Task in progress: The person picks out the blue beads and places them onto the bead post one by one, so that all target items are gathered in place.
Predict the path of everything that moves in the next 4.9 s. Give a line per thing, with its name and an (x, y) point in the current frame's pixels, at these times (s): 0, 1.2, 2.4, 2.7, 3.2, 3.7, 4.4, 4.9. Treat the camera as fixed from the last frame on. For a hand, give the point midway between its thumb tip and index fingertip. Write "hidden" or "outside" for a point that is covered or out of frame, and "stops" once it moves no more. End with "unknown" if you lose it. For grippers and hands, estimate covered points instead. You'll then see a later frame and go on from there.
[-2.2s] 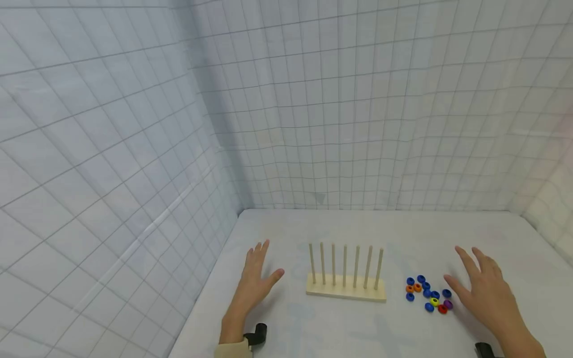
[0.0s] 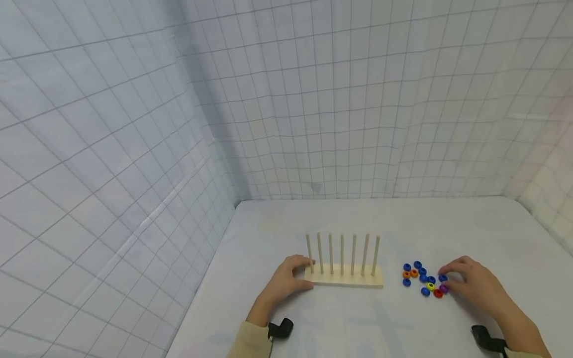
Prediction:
blue bead: (442, 277) (443, 267) (419, 251) (413, 246) (404, 238) (397, 235) (384, 231) (379, 232)
right hand: (432, 280) (430, 270) (406, 253) (401, 247) (393, 239) (386, 235) (373, 231) (368, 234)

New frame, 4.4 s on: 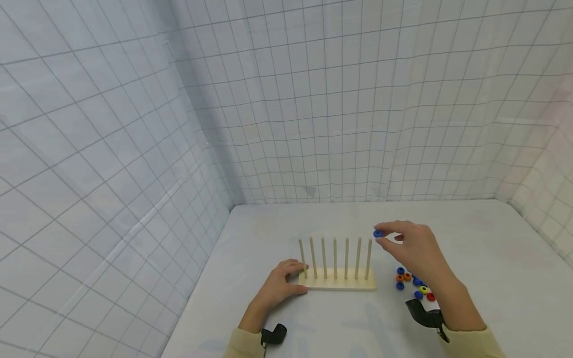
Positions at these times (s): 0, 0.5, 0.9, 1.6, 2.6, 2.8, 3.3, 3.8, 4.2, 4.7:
blue bead: (378, 234) (373, 235) (371, 238) (370, 242) (369, 247) (370, 249) (370, 252) (369, 255) stops
right hand: (367, 235) (362, 237) (361, 239) (360, 243) (360, 248) (360, 249) (360, 253) (359, 256) (359, 259) (359, 261)

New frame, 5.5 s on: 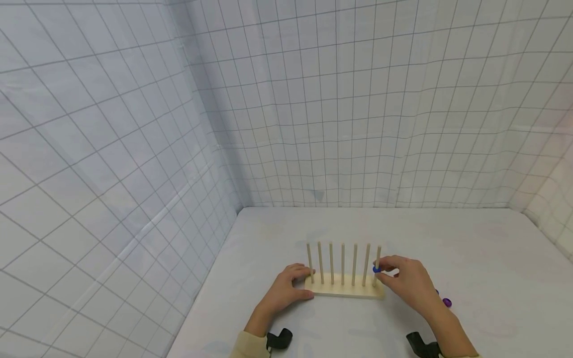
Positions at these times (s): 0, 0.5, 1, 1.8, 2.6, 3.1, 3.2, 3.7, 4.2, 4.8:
blue bead: (376, 270) (376, 272) (376, 275) (375, 280) stops
right hand: (366, 270) (366, 273) (366, 275) (366, 280) (363, 285) (367, 278) (369, 276) (388, 272) (407, 276) (414, 280)

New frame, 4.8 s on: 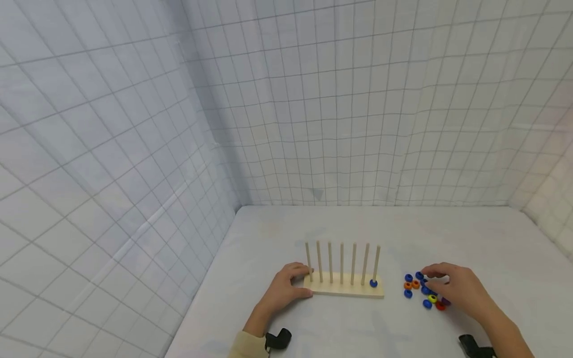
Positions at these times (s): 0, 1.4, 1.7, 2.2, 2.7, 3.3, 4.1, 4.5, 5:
blue bead: (425, 290) (423, 288) (424, 287) (423, 281) (422, 277) (417, 273) (407, 265) (402, 261) (397, 254)
right hand: (414, 279) (410, 293) (411, 290) (410, 284) (408, 278) (403, 274) (395, 266) (391, 263) (386, 257)

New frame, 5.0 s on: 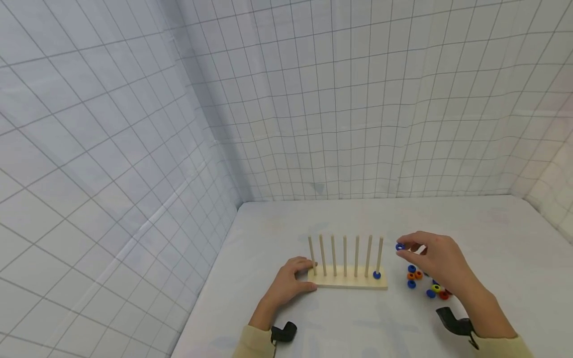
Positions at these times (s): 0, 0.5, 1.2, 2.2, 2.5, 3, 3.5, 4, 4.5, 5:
blue bead: (399, 246) (396, 241) (392, 235) (382, 234) (382, 237) (381, 240) (381, 242) (381, 245) (381, 248) (381, 251)
right hand: (389, 249) (385, 244) (381, 238) (371, 238) (370, 239) (368, 241) (369, 243) (370, 246) (370, 249) (370, 251)

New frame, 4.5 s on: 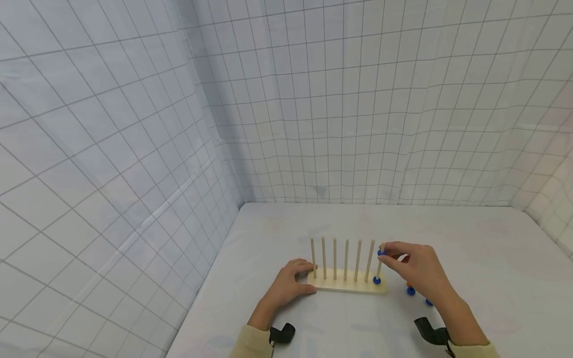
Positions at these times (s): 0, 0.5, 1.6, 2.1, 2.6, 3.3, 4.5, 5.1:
blue bead: (381, 253) (381, 256) (380, 260) (380, 263) (379, 266) (379, 269) (378, 273) (377, 276)
right hand: (371, 253) (371, 255) (370, 262) (369, 264) (369, 266) (368, 269) (367, 275) (368, 276)

